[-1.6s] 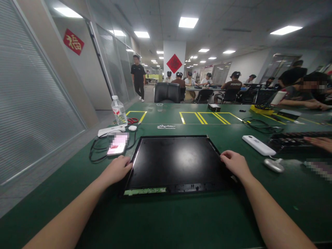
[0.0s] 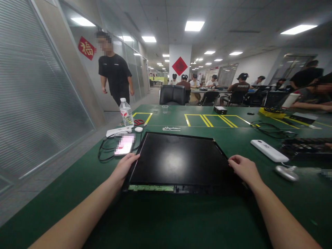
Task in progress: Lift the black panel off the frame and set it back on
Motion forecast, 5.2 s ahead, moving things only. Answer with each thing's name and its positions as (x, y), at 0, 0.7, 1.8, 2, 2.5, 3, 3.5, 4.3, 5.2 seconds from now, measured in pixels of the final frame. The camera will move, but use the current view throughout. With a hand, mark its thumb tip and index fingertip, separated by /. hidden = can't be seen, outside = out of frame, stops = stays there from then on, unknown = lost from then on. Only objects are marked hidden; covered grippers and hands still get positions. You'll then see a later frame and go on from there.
black flat panel: (182, 158) (181, 159) (181, 158) (181, 158) (181, 158) (181, 157) (180, 156) (179, 155) (183, 151)
left hand: (141, 156)/(136, 158) (142, 155)/(140, 156) (141, 157)/(139, 156) (142, 155)/(140, 154) (143, 155)/(144, 150) (141, 156)/(145, 148) (142, 157)/(145, 145) (141, 164)/(141, 147) (132, 158)/(135, 144)
right hand: (230, 161)/(228, 163) (230, 161)/(228, 163) (230, 161)/(228, 163) (229, 161)/(228, 163) (229, 161)/(228, 162) (229, 161)/(228, 163) (229, 161)/(227, 163) (229, 158)/(227, 159) (236, 153)/(224, 152)

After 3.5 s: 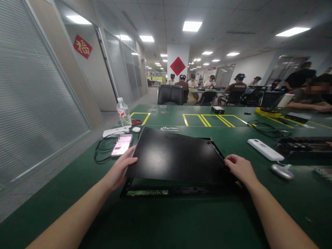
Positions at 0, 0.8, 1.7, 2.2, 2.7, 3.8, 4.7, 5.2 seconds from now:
black flat panel: (178, 156) (177, 155) (181, 151) (195, 151) hidden (247, 145) (245, 144) (220, 148)
left hand: (139, 158)/(142, 145) (137, 165)/(138, 148) (128, 158)/(132, 144) (137, 152)/(141, 151) (140, 156)/(141, 155) (144, 161)/(144, 160) (145, 162)/(145, 161) (139, 154)/(140, 153)
right hand: (226, 161)/(225, 163) (226, 158)/(224, 158) (233, 152)/(221, 151) (242, 156)/(239, 152) unknown

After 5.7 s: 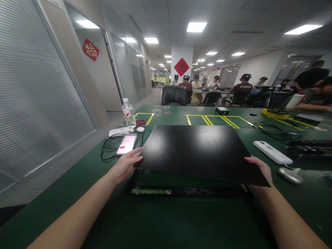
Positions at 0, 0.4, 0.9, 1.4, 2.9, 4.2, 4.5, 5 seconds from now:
black flat panel: (198, 152) (190, 154) (176, 152) (173, 152) (179, 158) (182, 159) stops
left hand: (143, 157)/(144, 149) (142, 157)/(140, 149) (134, 153)/(131, 146) (132, 152)/(129, 146) (140, 156)/(136, 150) (145, 158)/(142, 153) stops

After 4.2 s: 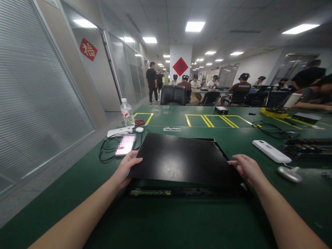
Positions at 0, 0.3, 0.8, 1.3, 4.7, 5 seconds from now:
right hand: (233, 157)/(233, 158) (231, 157)/(232, 159) (228, 161)/(228, 163) (229, 162)/(227, 163) (244, 237)/(207, 208) (229, 151)/(229, 150)

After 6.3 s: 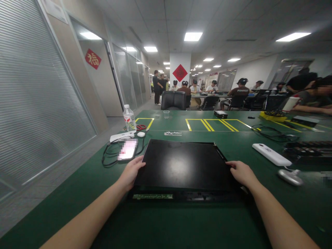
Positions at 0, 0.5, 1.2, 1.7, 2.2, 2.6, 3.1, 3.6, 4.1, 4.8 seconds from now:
left hand: (147, 165)/(148, 155) (147, 164)/(148, 155) (148, 163)/(146, 155) (147, 168)/(147, 163) (146, 167)/(148, 164) (147, 168)/(148, 162) (143, 167)/(145, 159) (142, 167)/(138, 172) (142, 166)/(138, 172) (144, 162)/(138, 162)

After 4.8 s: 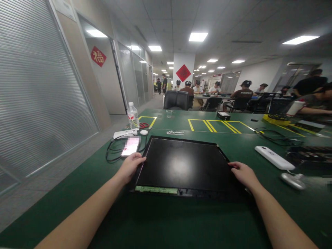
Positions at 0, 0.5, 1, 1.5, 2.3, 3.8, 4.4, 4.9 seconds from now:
black flat panel: (185, 164) (186, 162) (186, 163) (186, 162) (186, 162) (193, 154) (227, 146) (261, 152)
left hand: (147, 158)/(141, 158) (146, 156)/(142, 157) (146, 157)/(143, 155) (149, 158)/(146, 153) (146, 163)/(152, 153) (143, 156)/(149, 146) (155, 164)/(155, 160) (157, 167)/(157, 164)
right hand: (233, 170)/(228, 165) (234, 169)/(228, 165) (234, 170)/(228, 165) (234, 170)/(228, 165) (234, 170)/(228, 165) (246, 155)/(233, 158) (260, 159)/(258, 155) (275, 164)/(290, 170)

